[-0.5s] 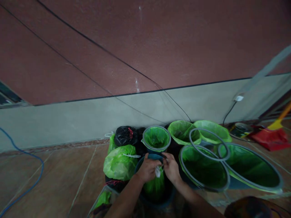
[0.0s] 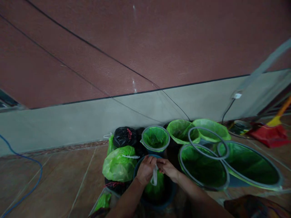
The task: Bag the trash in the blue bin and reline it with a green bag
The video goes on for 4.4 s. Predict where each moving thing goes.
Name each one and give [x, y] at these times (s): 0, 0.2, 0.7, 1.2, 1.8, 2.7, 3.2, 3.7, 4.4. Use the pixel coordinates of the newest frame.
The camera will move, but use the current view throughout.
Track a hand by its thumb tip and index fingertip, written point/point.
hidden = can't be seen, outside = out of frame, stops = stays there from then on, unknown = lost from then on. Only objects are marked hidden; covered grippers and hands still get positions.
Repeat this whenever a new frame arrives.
filled green trash bag with white drawstring: [154, 187] [156, 187] [160, 183] [159, 181] [161, 181] [167, 183] [165, 184] stops
left hand: [156, 166]/[158, 165] [155, 163]/[156, 166] [158, 162]/[157, 166] [151, 161]/[150, 164] [149, 163]/[149, 167] [164, 163]/[165, 166] [162, 161]/[163, 165] [160, 166]/[160, 165] [157, 160]/[159, 159]
right hand: [155, 165]/[155, 166] [157, 169]/[155, 168] [162, 157]/[160, 159] [172, 156]/[171, 158] [177, 163]/[176, 165] [160, 156]/[161, 161] [166, 163]/[162, 165] [166, 165]/[164, 168] [162, 161]/[158, 165]

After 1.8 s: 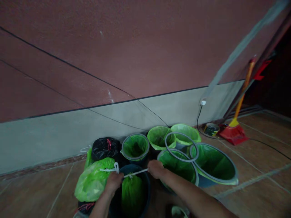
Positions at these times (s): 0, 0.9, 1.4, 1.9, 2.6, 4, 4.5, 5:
filled green trash bag with white drawstring: [133, 193] [136, 195] [135, 197] [134, 196] [134, 196] [135, 197] [130, 193] [98, 164]
left hand: [123, 175]/[121, 179] [136, 173]/[137, 176] [135, 171]/[135, 175] [133, 176]/[133, 176] [130, 171]/[132, 169] [132, 185]/[133, 184] [128, 174]/[131, 177] [89, 159]/[80, 149]
right hand: [151, 171]/[150, 174] [131, 167]/[131, 171] [138, 173]/[135, 176] [139, 175]/[138, 178] [135, 171]/[131, 176] [141, 182]/[136, 174] unknown

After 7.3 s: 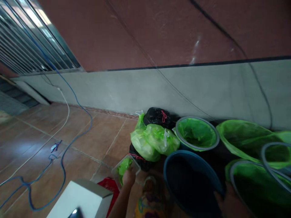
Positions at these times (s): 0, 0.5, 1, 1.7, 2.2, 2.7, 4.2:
empty green bin liner: [124, 168] [125, 164] [130, 156] [222, 217] [194, 194] [200, 167] [199, 174]
round blue bin: [193, 185] [190, 181] [200, 198] hidden hidden hidden hidden
left hand: [134, 170]/[135, 168] [131, 171]/[129, 174] [131, 161]/[128, 159] [209, 190]/[207, 174] [189, 172]/[190, 158] [153, 150]/[152, 145] [159, 159]/[160, 155]
right hand: [217, 189]/[224, 180] [215, 186]/[223, 179] [213, 186]/[211, 172] [239, 176]/[232, 165] [219, 182]/[206, 170] outside/[290, 165] outside/[275, 172]

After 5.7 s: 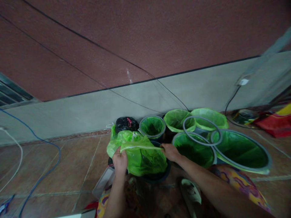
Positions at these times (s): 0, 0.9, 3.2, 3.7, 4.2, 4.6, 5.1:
empty green bin liner: [143, 158] [155, 157] [155, 164] [151, 164] [147, 166] [147, 168] [152, 166]
left hand: [122, 150]/[123, 146] [116, 166]/[121, 158] [152, 158]/[149, 159] [137, 162]/[139, 157] [128, 172]/[130, 167] [128, 173]/[130, 170] [131, 170]/[129, 164]
right hand: [162, 151]/[160, 149] [193, 160]/[187, 160] [155, 154]/[151, 151] [155, 162]/[148, 159] [154, 158]/[153, 160] [160, 167]/[157, 168] [160, 148]/[162, 151]

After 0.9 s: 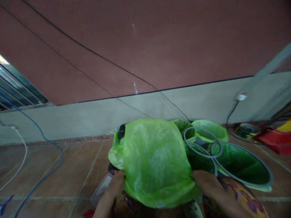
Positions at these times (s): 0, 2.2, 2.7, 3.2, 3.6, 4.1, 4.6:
empty green bin liner: [156, 162] [155, 172] [151, 170] [147, 173] [147, 175] [152, 172] [152, 169]
left hand: [119, 169]/[125, 161] [152, 165]/[150, 166] [138, 167]/[140, 163] [129, 176]/[131, 172] [128, 178]/[130, 175] [132, 175]/[131, 169] [147, 158]/[147, 161]
right hand: [192, 168]/[186, 168] [155, 161]/[152, 157] [156, 169]/[149, 165] [155, 165]/[153, 167] [161, 174]/[157, 176] [161, 155]/[162, 159] [158, 152]/[158, 154]

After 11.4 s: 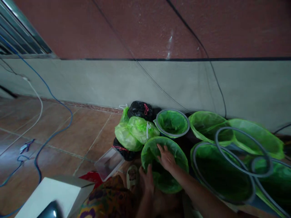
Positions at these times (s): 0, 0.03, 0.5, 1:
left hand: [149, 168]/[146, 167] [149, 168]/[146, 167] [151, 170]/[146, 165] [158, 142]/[160, 138]
right hand: [159, 156]/[158, 145] [159, 155]/[157, 144] [162, 156]/[158, 149] [172, 143]/[169, 139]

